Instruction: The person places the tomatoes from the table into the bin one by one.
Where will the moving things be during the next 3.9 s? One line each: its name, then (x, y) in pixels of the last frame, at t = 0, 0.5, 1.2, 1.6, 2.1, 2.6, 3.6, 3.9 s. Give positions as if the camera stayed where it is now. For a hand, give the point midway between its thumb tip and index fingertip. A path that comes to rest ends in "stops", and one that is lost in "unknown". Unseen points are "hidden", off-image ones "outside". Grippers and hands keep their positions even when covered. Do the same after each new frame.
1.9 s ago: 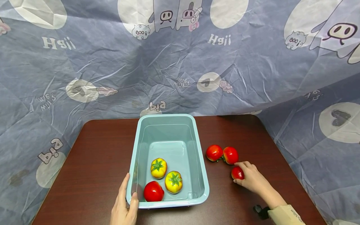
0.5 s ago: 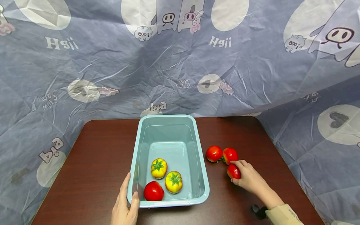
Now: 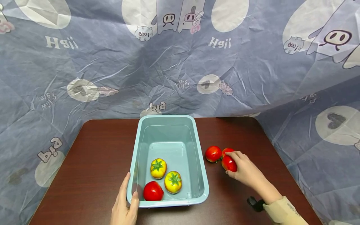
red tomato: (229, 164) (224, 160) (218, 151) (213, 148) (206, 147) (198, 149) (188, 154) (187, 155)
right hand: (231, 163) (226, 159) (219, 149) (213, 145) (205, 144) (197, 147) (188, 152) (187, 153)

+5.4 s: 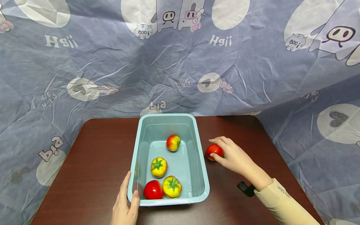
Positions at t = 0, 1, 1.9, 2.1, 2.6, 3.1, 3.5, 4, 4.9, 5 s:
red tomato: (229, 154) (229, 154) (228, 153) (228, 154) (228, 155) (228, 160) (231, 163) (233, 163) (223, 154) (222, 154)
right hand: (215, 148) (224, 153) (228, 153) (229, 153) (229, 155) (229, 161) (233, 163) (234, 162) (224, 152) (223, 152)

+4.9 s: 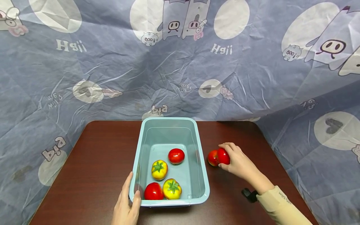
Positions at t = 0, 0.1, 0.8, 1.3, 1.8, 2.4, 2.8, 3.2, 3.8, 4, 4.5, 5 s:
red tomato: (224, 156) (223, 156) (216, 149) (209, 145) (200, 145) (192, 150) (189, 154) (188, 156) (185, 169) stops
right hand: (224, 155) (223, 155) (216, 147) (209, 144) (199, 145) (191, 151) (188, 155) (187, 158) (187, 159) (188, 157) (200, 149) (213, 149)

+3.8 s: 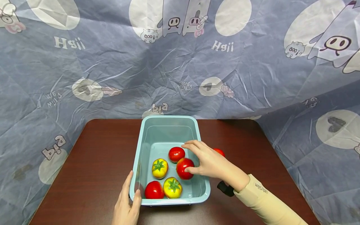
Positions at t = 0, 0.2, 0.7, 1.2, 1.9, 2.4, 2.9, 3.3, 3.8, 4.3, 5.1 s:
right hand: (188, 158) (189, 157) (201, 148) (213, 148) (215, 152) (216, 153) (216, 154) (215, 156) (216, 160) (218, 161) (219, 157)

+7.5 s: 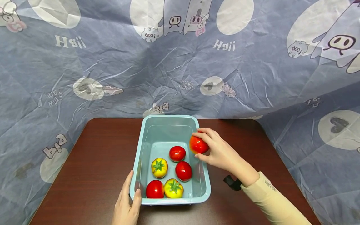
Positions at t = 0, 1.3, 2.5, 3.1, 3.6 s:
red tomato: (199, 144) (185, 181) stops
left hand: (140, 180) (140, 179) (140, 179) (143, 177) (164, 170)
right hand: (198, 145) (192, 166) (195, 159) (203, 154) (210, 157)

